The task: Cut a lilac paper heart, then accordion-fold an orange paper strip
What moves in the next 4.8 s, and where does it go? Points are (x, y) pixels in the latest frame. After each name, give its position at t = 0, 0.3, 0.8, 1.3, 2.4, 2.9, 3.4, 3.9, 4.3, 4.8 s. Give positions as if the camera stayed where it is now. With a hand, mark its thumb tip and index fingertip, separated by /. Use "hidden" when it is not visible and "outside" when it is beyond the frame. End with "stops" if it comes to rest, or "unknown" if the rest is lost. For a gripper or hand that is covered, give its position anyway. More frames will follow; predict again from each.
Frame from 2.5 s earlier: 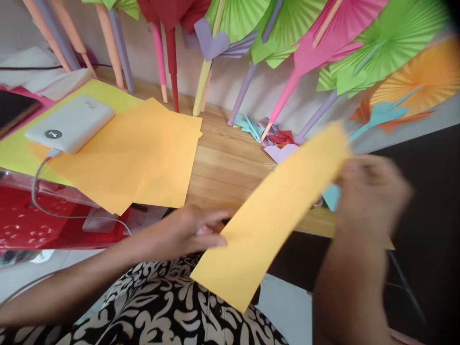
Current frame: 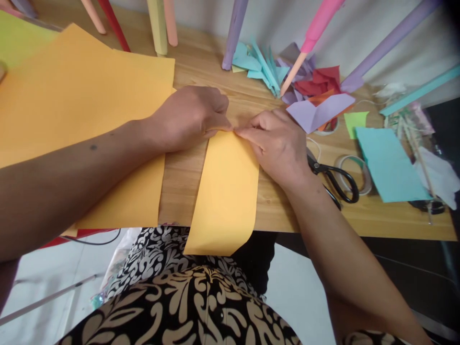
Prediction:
orange paper strip: (227, 194) (228, 193) (226, 192) (226, 192) hidden (223, 55) (231, 48) (232, 57) (232, 70) (231, 73)
left hand: (226, 126)/(223, 135) (221, 124)/(217, 134) (221, 126)/(215, 133) (214, 127)/(213, 132) (191, 44)/(194, 55) outside (208, 127)/(206, 134) (203, 124)/(204, 133) (206, 127)/(201, 128) (207, 124)/(199, 125)
right hand: (247, 131)/(233, 133) (247, 132)/(234, 133) (250, 133)/(242, 137) (279, 137)/(263, 140) unknown

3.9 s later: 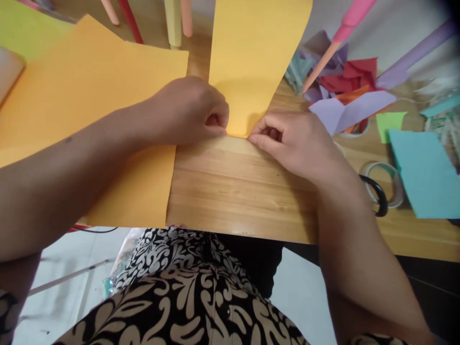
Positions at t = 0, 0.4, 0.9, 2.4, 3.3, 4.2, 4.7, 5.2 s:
orange paper strip: (253, 48) (251, 62) (250, 66) (243, 52) (248, 50) (245, 51) (321, 88) (261, 156)
left hand: (216, 123)/(216, 132) (218, 126)/(212, 126) (219, 122)/(211, 123) (210, 122)/(196, 124) (205, 122)/(190, 123) (202, 43)/(203, 56) (213, 27)/(249, 63) (243, 47)/(232, 126)
right hand: (254, 138)/(256, 143) (250, 136)/(255, 141) (250, 136)/(260, 142) (237, 147)/(226, 138) (249, 134)/(240, 133) (250, 129)/(246, 132) (399, 40)/(346, 30) unknown

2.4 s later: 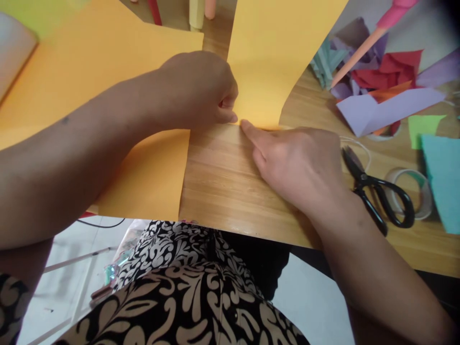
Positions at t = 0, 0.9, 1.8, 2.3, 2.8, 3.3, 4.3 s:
orange paper strip: (277, 34) (284, 30) (279, 32) (373, 77) (283, 154) (244, 187) (239, 183)
left hand: (228, 114)/(212, 116) (223, 113)/(206, 114) (231, 22)/(229, 38) outside/(284, 46) (295, 17)/(257, 118) (252, 83)/(251, 92) (246, 80)/(248, 91)
right hand: (256, 143)/(243, 133) (273, 129)/(261, 128) (272, 123)/(267, 127) outside/(422, 2) unknown

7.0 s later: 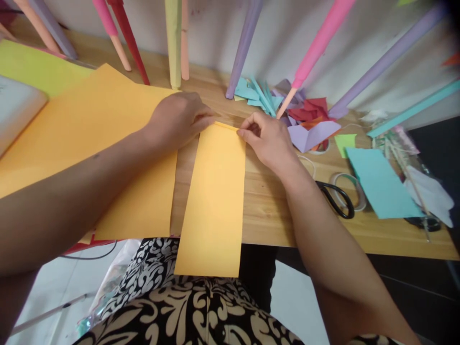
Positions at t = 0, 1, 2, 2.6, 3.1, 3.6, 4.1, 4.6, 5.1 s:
orange paper strip: (214, 198) (208, 195) (210, 184) (216, 191) (217, 194) (207, 199) (205, 196) (204, 196) (201, 198)
left hand: (213, 120)/(211, 126) (211, 111)/(208, 112) (205, 110)/(210, 113) unknown
right hand: (239, 131)/(240, 132) (243, 126)/(238, 126) (240, 131)/(240, 124) (244, 127)/(237, 128) (239, 124)/(231, 128) (223, 120)/(219, 125) stops

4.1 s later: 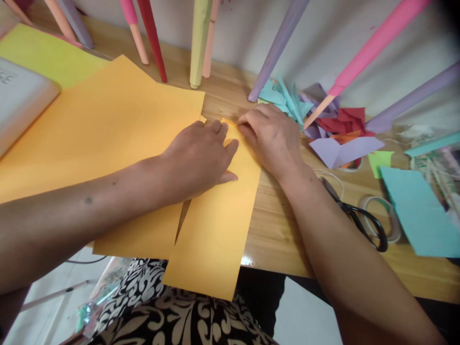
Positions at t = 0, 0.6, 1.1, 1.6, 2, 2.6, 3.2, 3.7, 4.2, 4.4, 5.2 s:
left hand: (233, 172)/(230, 148) (233, 171)/(231, 147) (232, 171)/(226, 149) (226, 119)/(228, 126) (219, 121)/(221, 123) (211, 122)/(219, 124) (206, 125)/(212, 130) (223, 112)/(208, 126) (231, 118)/(224, 127) (235, 124)/(228, 130) (227, 108)/(218, 119)
right hand: (242, 124)/(236, 128) (243, 124)/(236, 128) (244, 125)/(237, 129) (241, 125)/(237, 129) (240, 125)/(235, 129) (247, 130)/(240, 132) (259, 129)/(254, 129) (257, 128)/(250, 127) (252, 115)/(255, 132) (245, 123)/(247, 133) (254, 117)/(252, 125)

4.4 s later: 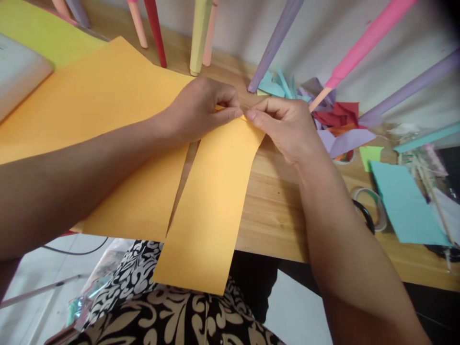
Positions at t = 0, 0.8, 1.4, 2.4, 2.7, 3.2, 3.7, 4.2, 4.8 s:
orange paper strip: (211, 201) (214, 191) (208, 183) (241, 193) (239, 197) (214, 182) (212, 191) (213, 195) (210, 201)
left hand: (235, 111)/(228, 117) (227, 95)/(218, 105) (226, 84)/(213, 95) (232, 110)/(226, 115) (231, 111)/(226, 117) (224, 88)/(216, 99) (231, 100)/(227, 104) (235, 102)/(224, 110) (236, 109)/(227, 113)
right hand: (244, 110)/(246, 121) (254, 105)/(251, 113) (260, 110)/(257, 115) (258, 105)/(257, 114) (251, 112)/(251, 115) (260, 106)/(259, 112) (251, 111)/(248, 114) (251, 113)/(246, 120) (245, 116)/(241, 122)

